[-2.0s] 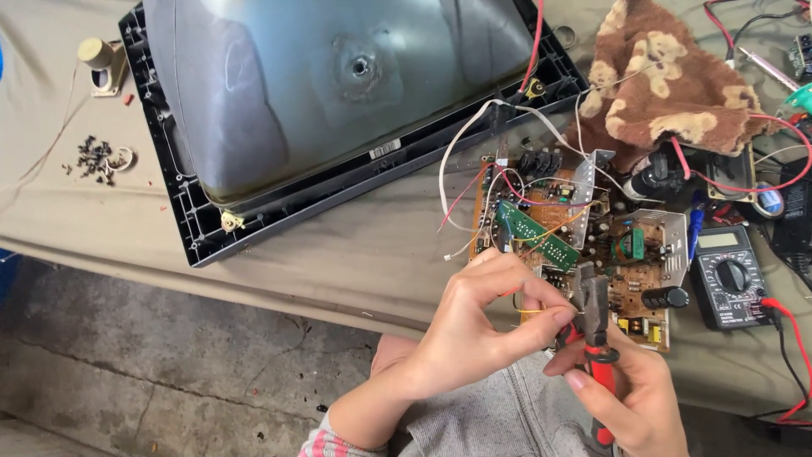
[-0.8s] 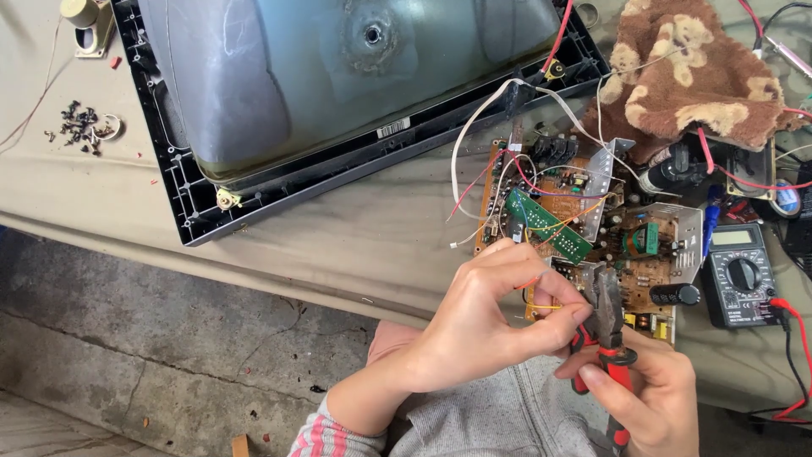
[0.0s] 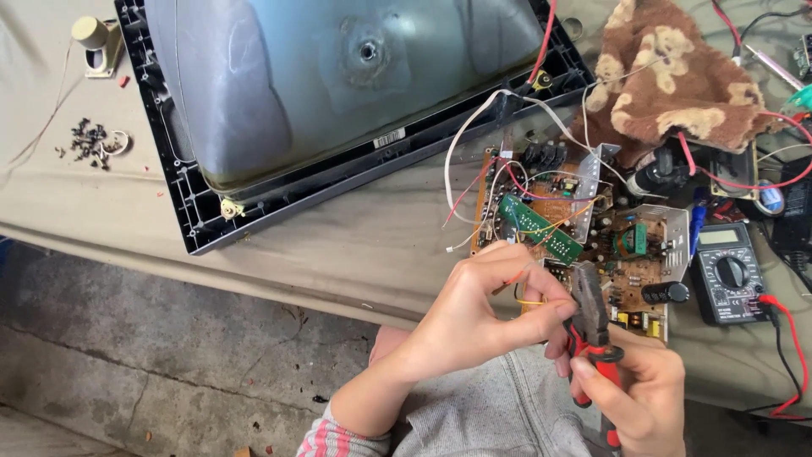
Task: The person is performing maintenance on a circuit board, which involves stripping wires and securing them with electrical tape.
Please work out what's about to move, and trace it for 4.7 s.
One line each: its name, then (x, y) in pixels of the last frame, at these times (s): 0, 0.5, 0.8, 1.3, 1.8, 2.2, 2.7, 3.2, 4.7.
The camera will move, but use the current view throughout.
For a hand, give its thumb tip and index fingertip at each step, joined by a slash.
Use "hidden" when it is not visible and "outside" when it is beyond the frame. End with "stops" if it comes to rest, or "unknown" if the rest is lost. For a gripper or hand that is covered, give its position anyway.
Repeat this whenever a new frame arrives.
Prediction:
red and black pliers: (594, 338) (587, 338) (585, 334) (580, 315) (583, 316) (590, 310) (592, 310) (592, 316) (584, 317)
yellow wire: (537, 302) (540, 307) (556, 309) (563, 311) (579, 315) (585, 304) (584, 305) (570, 310) (556, 301)
left hand: (570, 306)/(561, 317) (574, 312)/(558, 317) (585, 316)/(567, 320) (594, 319)/(579, 318) (611, 321)/(594, 328) (614, 312)/(598, 319) (613, 311)/(606, 310) (604, 311)/(595, 314) (581, 300)/(572, 313)
right hand: (575, 362)/(570, 383) (573, 362)/(574, 396) (575, 366)/(569, 401) (587, 345)/(559, 356) (587, 341)/(554, 361) (585, 326)/(583, 304) (587, 331)/(588, 354) (594, 341)/(571, 359) (584, 338)/(554, 349)

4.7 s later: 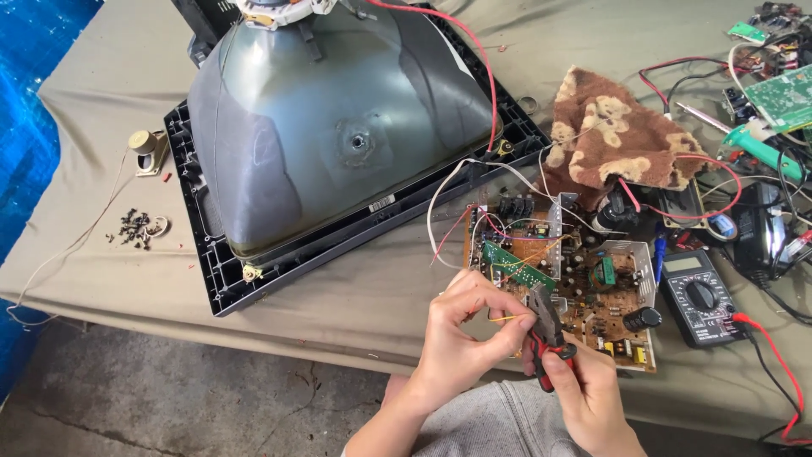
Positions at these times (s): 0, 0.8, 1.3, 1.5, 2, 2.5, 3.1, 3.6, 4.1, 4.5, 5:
red and black pliers: (549, 338) (556, 339) (626, 318) (618, 336) (592, 341) (596, 309) (705, 282) (694, 279) (704, 285) stops
yellow wire: (507, 317) (505, 317) (522, 328) (525, 329) (522, 329) (532, 319) (508, 306) (508, 313) (516, 333) (514, 338) (525, 342)
left hand: (527, 315)/(520, 326) (525, 319)/(519, 320) (544, 333)/(538, 334) (547, 334)/(539, 338) (543, 333)/(533, 340) (548, 338)/(553, 333) (522, 305)/(519, 309) (518, 313)/(517, 318) (528, 333)/(524, 341) (532, 339)/(525, 349) (542, 344)/(538, 343)
right hand: (548, 354)/(531, 371) (562, 360)/(555, 387) (570, 335)/(574, 318) (563, 341)/(568, 323) (559, 337)/(563, 327) (569, 334)/(564, 339) (672, 306)/(700, 300) (668, 295)/(707, 292) (541, 341)/(564, 338) (541, 344)/(557, 336) (562, 347)/(560, 326)

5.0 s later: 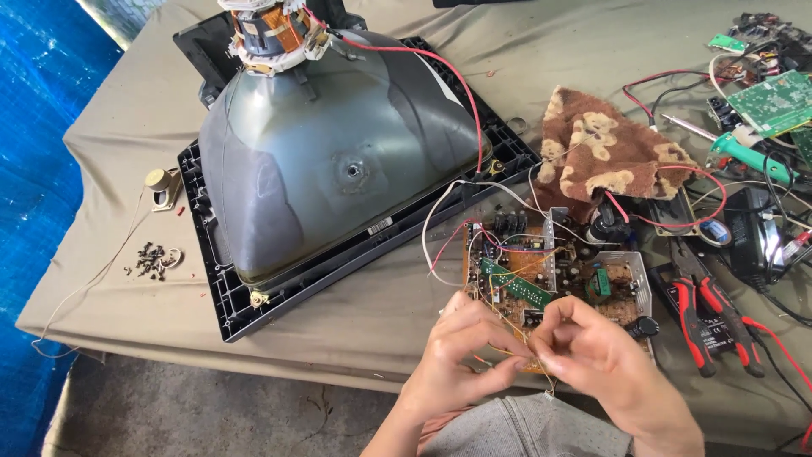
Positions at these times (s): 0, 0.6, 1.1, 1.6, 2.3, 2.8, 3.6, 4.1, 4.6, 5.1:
yellow wire: (513, 354) (503, 347) (504, 345) (553, 339) (518, 336) (521, 341) (513, 327) (521, 342) (520, 345) (516, 332)
left hand: (527, 356)/(524, 355) (518, 349)/(510, 355) (521, 347)/(513, 351) (523, 342)/(548, 333) (516, 338)/(510, 339) (519, 344)/(513, 345) (501, 334)/(522, 316) (516, 349)/(527, 344) (521, 357)/(524, 357) (522, 346)/(525, 344)
right hand: (548, 358)/(547, 337) (532, 354)/(545, 349) (538, 348)/(554, 330) (588, 323)/(641, 313) (569, 332)/(565, 321) (540, 345)/(549, 339) (559, 342)/(566, 345) (542, 348)/(544, 333) (536, 352)/(540, 352) (554, 348)/(552, 353)

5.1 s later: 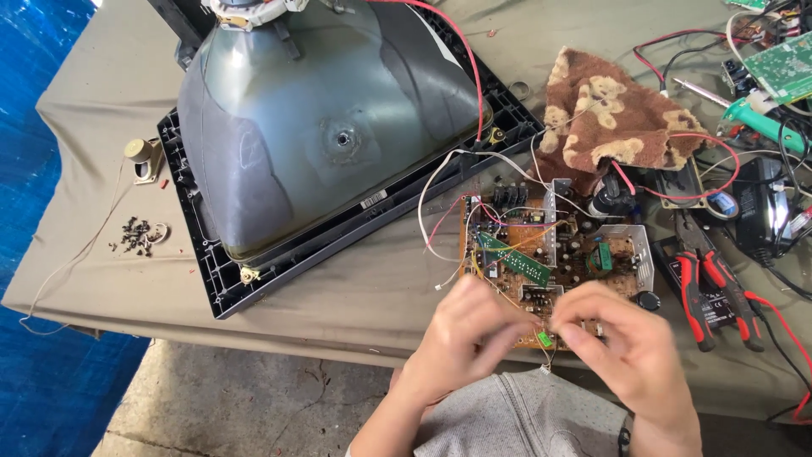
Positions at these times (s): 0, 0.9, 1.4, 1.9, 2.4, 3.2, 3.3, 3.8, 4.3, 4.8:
yellow wire: (523, 312) (517, 312) (514, 314) (514, 309) (512, 309) (514, 310) (513, 310) (510, 310) stops
left hand: (529, 328)/(532, 325) (523, 330)/(535, 315) (512, 324)/(507, 337) (521, 328)/(527, 324) (509, 322)/(501, 334) (512, 328)/(514, 337) (507, 326)/(502, 337) (510, 331)/(501, 342) (518, 324)/(520, 319) (500, 317)/(493, 331)
right hand: (562, 329)/(559, 333) (552, 322)/(546, 335) (539, 331)/(541, 322) (541, 327)/(547, 335) (534, 332)/(535, 315) (535, 327)/(534, 341) (540, 322)/(538, 335) (522, 338)/(524, 332) (539, 320)/(538, 334) (521, 325)/(527, 316)

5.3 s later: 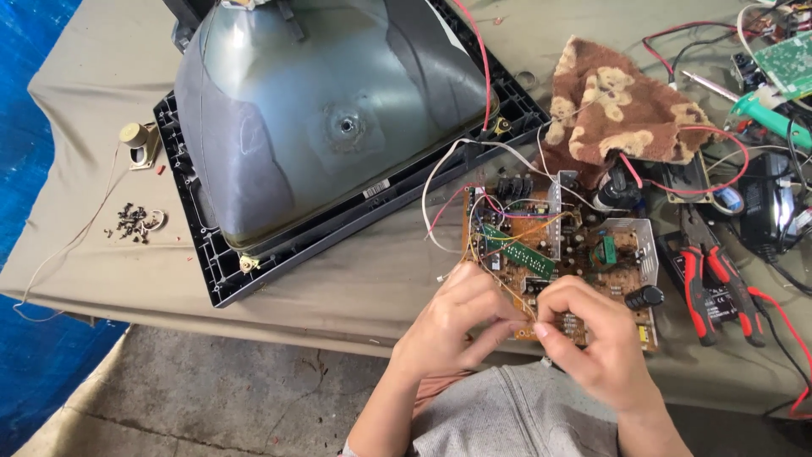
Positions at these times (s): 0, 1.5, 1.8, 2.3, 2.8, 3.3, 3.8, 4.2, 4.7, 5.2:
yellow wire: (520, 305) (518, 301) (521, 301) (516, 304) (524, 302) (534, 289) (531, 289) (525, 289) (531, 288) (491, 282)
left hand: (517, 319)/(519, 325) (507, 313)/(500, 319) (511, 313)/(503, 322) (515, 315)/(511, 322) (533, 323)/(537, 316) (521, 313)/(505, 327) (525, 316)/(510, 329) (527, 315)/(522, 319) (523, 316)/(510, 324) (400, 273)/(416, 270)
right hand: (537, 326)/(546, 334) (565, 326)/(570, 335) (543, 323)/(547, 311) (533, 318)/(538, 317) (543, 311)/(545, 329) (556, 320)/(562, 311) (542, 330)/(551, 327) (543, 323)/(555, 285) (542, 330)/(534, 315) (579, 298)/(577, 303)

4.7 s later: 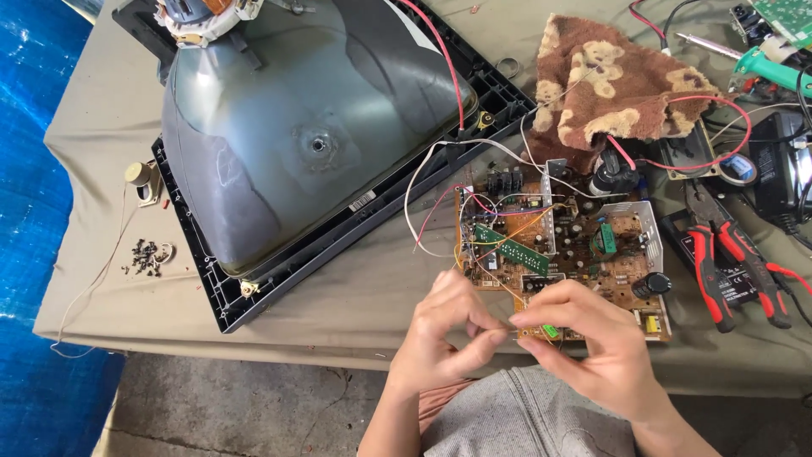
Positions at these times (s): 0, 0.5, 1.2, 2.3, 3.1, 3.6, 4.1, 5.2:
yellow wire: (511, 297) (473, 292) (475, 277) (600, 266) (580, 310) (586, 360) (494, 273) (556, 256)
red-orange wire: hidden (537, 301) (538, 287) (620, 257) (650, 241) (675, 229) (494, 255) (415, 246)
left hand: (503, 329)/(493, 336) (380, 292)/(398, 287) (471, 285)/(471, 287) (467, 365)/(470, 357) (526, 276)/(499, 200) (546, 320)/(565, 309) (470, 275)/(485, 264) (397, 291)/(400, 255)
right hand: (526, 340)/(516, 325) (564, 302)/(564, 307) (572, 285)/(572, 287) (811, 269)/(783, 254) unknown

